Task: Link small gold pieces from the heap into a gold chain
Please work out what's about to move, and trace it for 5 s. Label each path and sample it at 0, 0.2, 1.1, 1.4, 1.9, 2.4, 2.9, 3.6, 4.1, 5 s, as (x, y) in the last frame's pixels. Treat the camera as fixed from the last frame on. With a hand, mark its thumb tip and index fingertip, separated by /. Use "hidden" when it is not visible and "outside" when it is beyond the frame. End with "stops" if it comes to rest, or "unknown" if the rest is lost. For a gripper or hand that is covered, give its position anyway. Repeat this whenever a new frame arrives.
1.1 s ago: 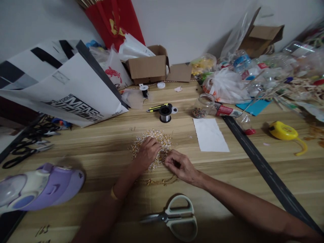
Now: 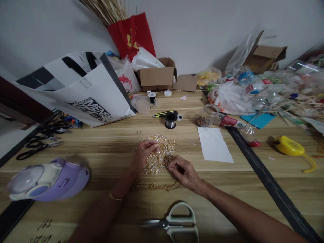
short gold chain section: (169, 167) (168, 166) (171, 163) stops
small gold link piece: (158, 145) (159, 146) (169, 163) (169, 161) (146, 144) (152, 153) (160, 162) (170, 161) stops
left hand: (159, 145)/(158, 145) (160, 147)/(159, 148) (173, 165)/(170, 164) (171, 163)/(168, 162) (146, 145)/(145, 149) (116, 153)/(116, 155) (159, 163)/(161, 163) (171, 162)/(171, 163) stops
right hand: (170, 168)/(171, 171) (170, 168)/(171, 171) (174, 163)/(173, 166) (173, 163)/(174, 166) (174, 162)/(174, 165) (176, 158)/(176, 161) (175, 161)/(175, 163) (175, 161)/(176, 163) (174, 163)/(174, 166) (173, 163)/(174, 165)

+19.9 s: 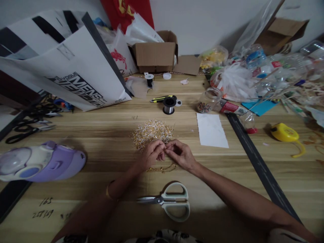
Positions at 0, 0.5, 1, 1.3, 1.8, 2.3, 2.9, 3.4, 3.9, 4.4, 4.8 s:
left hand: (165, 146)/(164, 152) (166, 145)/(165, 151) (168, 148)/(165, 150) (167, 150)/(165, 149) (167, 153)/(167, 147) (166, 147)/(164, 147) (164, 145)/(161, 145) (166, 147)/(162, 147) (165, 149)/(165, 150) stops
right hand: (166, 152)/(166, 149) (167, 149)/(168, 151) (168, 149)/(169, 150) (169, 148)/(169, 150) (171, 145)/(172, 148) (171, 146)/(172, 148) (169, 148)/(170, 150) stops

